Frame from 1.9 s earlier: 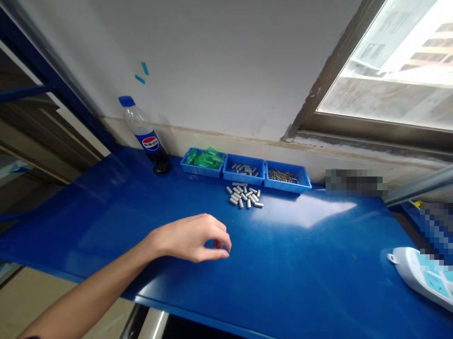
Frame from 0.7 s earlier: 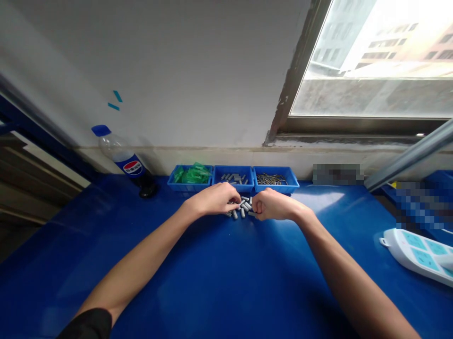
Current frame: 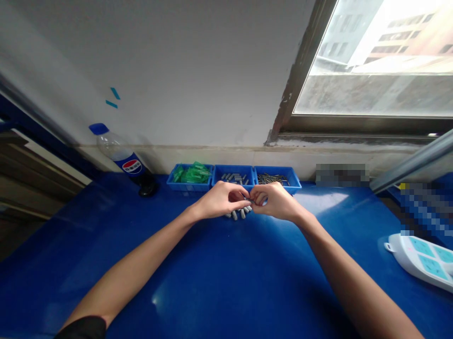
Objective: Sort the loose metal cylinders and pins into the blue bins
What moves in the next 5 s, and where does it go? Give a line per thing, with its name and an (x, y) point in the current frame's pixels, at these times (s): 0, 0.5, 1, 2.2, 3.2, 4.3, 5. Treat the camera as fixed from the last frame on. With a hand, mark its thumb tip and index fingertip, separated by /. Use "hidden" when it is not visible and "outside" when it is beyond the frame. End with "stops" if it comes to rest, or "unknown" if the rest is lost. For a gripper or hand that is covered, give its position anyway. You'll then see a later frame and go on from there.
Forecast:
silver metal cylinder: (251, 201) (239, 182) hidden hidden hidden hidden hidden
left hand: (250, 205)/(251, 202) (239, 185)/(237, 183) (240, 186)/(241, 186) (235, 187)/(237, 186) (234, 198)/(242, 197) (220, 205)/(227, 206) (248, 199)/(245, 196)
right hand: (254, 207)/(253, 205) (258, 203)/(251, 201) (261, 206)/(251, 204) (247, 203)/(250, 201) (252, 203)/(248, 203) (256, 206)/(256, 208) (245, 202)/(252, 195)

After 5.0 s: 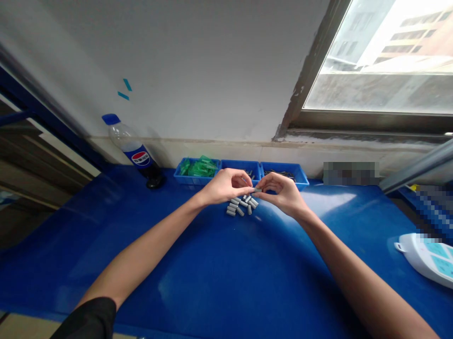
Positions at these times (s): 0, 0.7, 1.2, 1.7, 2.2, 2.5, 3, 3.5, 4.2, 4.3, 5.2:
silver metal cylinder: (257, 191) (249, 177) hidden hidden hidden hidden hidden hidden hidden hidden hidden
silver metal cylinder: hidden (256, 200) (254, 192) (254, 188) (245, 175) hidden hidden hidden hidden hidden hidden
silver metal cylinder: (253, 204) (253, 204) (253, 204) (253, 204) (254, 202) (257, 194) (256, 188) (239, 171) hidden hidden hidden
silver metal cylinder: (249, 210) (249, 210) (249, 210) (249, 210) (249, 210) (249, 210) (249, 210) (250, 208) (254, 188) (255, 188) (243, 175)
left hand: (255, 192)/(252, 189) (248, 182)/(248, 181) (251, 188)/(251, 186) (252, 189)/(252, 186) (246, 177)/(247, 178) (249, 183)/(249, 183) (257, 190)/(255, 188) (243, 173)/(240, 172) (254, 189)/(254, 187) (255, 190)/(255, 187) (244, 175)/(244, 174)
right hand: (253, 195)/(259, 189) (261, 204)/(257, 201) (255, 196)/(258, 190) (254, 195)/(259, 188) (257, 206)/(256, 204) (256, 198)/(259, 194) (254, 194)/(260, 188) (252, 213)/(256, 207) (255, 193)/(260, 191) (255, 192)/(260, 190) (253, 203)/(247, 199)

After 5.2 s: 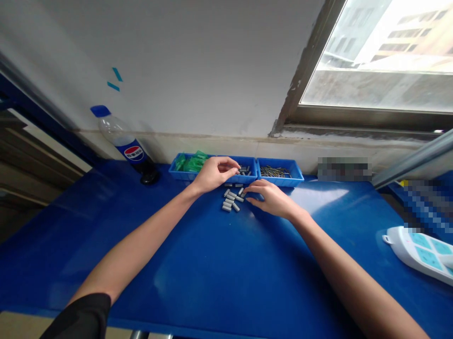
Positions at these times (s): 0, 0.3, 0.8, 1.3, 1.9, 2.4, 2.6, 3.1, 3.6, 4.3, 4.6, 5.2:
silver metal cylinder: (244, 193) (249, 195) (250, 183) (243, 172) hidden hidden hidden hidden hidden hidden hidden hidden
silver metal cylinder: (241, 190) (241, 190) (241, 190) (241, 190) (244, 192) (250, 191) (249, 181) (240, 169) hidden hidden hidden hidden
silver metal cylinder: (239, 199) (239, 199) (239, 199) (239, 199) (239, 199) (239, 199) (239, 199) (239, 199) (239, 198) (244, 190) (250, 181) (237, 169)
left hand: (239, 171)/(239, 170) (243, 178)/(244, 177) (248, 179)/(247, 179) (244, 174)/(241, 172) (241, 172)/(242, 170) (245, 177)/(247, 176) (249, 182)/(250, 179) (242, 172)/(240, 168) (241, 172)/(243, 169) (244, 179)/(247, 178) (250, 184)/(251, 182) (239, 170)/(239, 167)
right hand: (249, 199)/(242, 195) (251, 197)/(249, 195) (249, 187)/(253, 183) (246, 190)/(245, 189) (250, 196)/(242, 194) (247, 187)/(248, 188) (252, 182)/(251, 181) (242, 194)/(241, 192) (243, 201)/(236, 201) (244, 190)/(242, 191) (250, 181)/(251, 180) (241, 194)/(235, 188)

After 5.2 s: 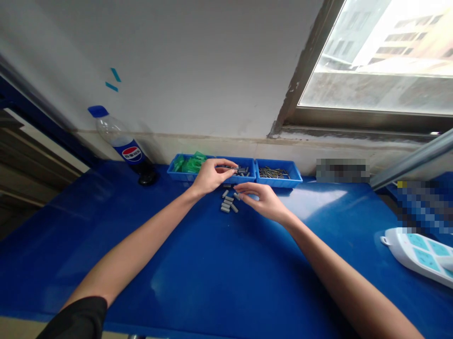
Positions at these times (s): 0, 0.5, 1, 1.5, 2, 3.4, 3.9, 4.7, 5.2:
silver metal cylinder: (237, 197) (239, 197) (245, 189) (246, 180) (243, 181) hidden hidden hidden hidden
silver metal cylinder: hidden (233, 200) (233, 200) (233, 200) (233, 200) (241, 195) (241, 196) (242, 197) (244, 184)
left hand: (238, 171)/(238, 168) (239, 173)/(241, 173) (240, 175)/(243, 175) (245, 180)/(246, 180) (245, 179)/(244, 177) (223, 179)/(233, 180) (225, 184)/(222, 186) (238, 172)/(235, 185) (234, 168)/(233, 185)
right hand: (239, 195)/(234, 189) (243, 201)/(234, 200) (244, 189)/(242, 194) (248, 183)/(250, 178) (244, 192)/(246, 181) (244, 199)/(236, 197) (245, 201)/(237, 197) (245, 200)/(238, 195) (248, 188)/(248, 184)

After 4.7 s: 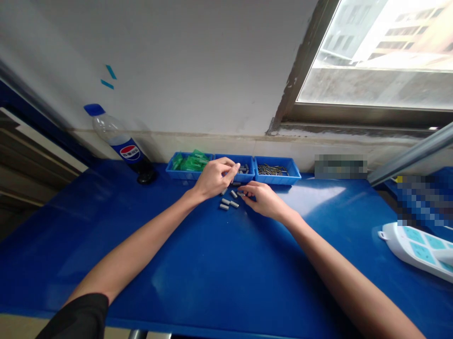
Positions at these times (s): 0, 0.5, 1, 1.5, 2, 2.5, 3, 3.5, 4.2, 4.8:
silver metal cylinder: (241, 194) (243, 181) (246, 182) (232, 164) hidden hidden hidden hidden hidden hidden
silver metal cylinder: (234, 195) (234, 195) (234, 195) (234, 194) (243, 189) (246, 181) hidden hidden hidden hidden
left hand: (236, 169)/(233, 183) (232, 166)/(231, 183) (246, 182)/(245, 180) (232, 165)/(235, 163) (227, 171)/(234, 173) (225, 171)/(235, 171) (227, 169)/(231, 170) (222, 175)/(232, 173) (229, 174)/(235, 174) (230, 174)/(236, 177)
right hand: (244, 197)/(237, 192) (246, 185)/(246, 181) (246, 185)/(250, 178) (237, 200)/(231, 197) (241, 191)/(238, 188) (246, 182)/(248, 181) (250, 179)/(251, 165) (242, 194)/(231, 187) (244, 189)/(237, 186) (249, 179)/(250, 166)

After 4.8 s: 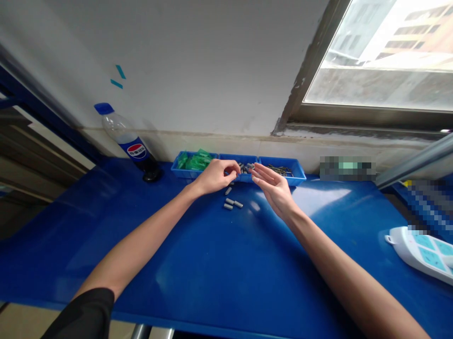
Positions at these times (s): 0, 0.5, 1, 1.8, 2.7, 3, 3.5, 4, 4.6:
silver metal cylinder: (239, 204) (239, 204) (239, 204) (248, 181) (235, 165) hidden hidden hidden hidden
silver metal cylinder: hidden hidden hidden hidden (231, 184) (233, 182) (236, 180) (240, 177) (233, 161)
left hand: (235, 174)/(241, 177) (224, 178)/(234, 175) (225, 175)/(232, 174) (237, 186)/(243, 183) (235, 167)/(237, 165) (234, 181)/(237, 182) (229, 188)/(233, 186) (236, 182)/(242, 180) (234, 165)/(235, 159)
right hand: (254, 179)/(255, 166) (252, 180)/(250, 170) (242, 194)/(238, 189) (248, 186)/(252, 175) (263, 193)/(263, 185) (262, 196)/(265, 188) (257, 195)/(252, 182) (254, 183)/(257, 203) (248, 184)/(243, 181)

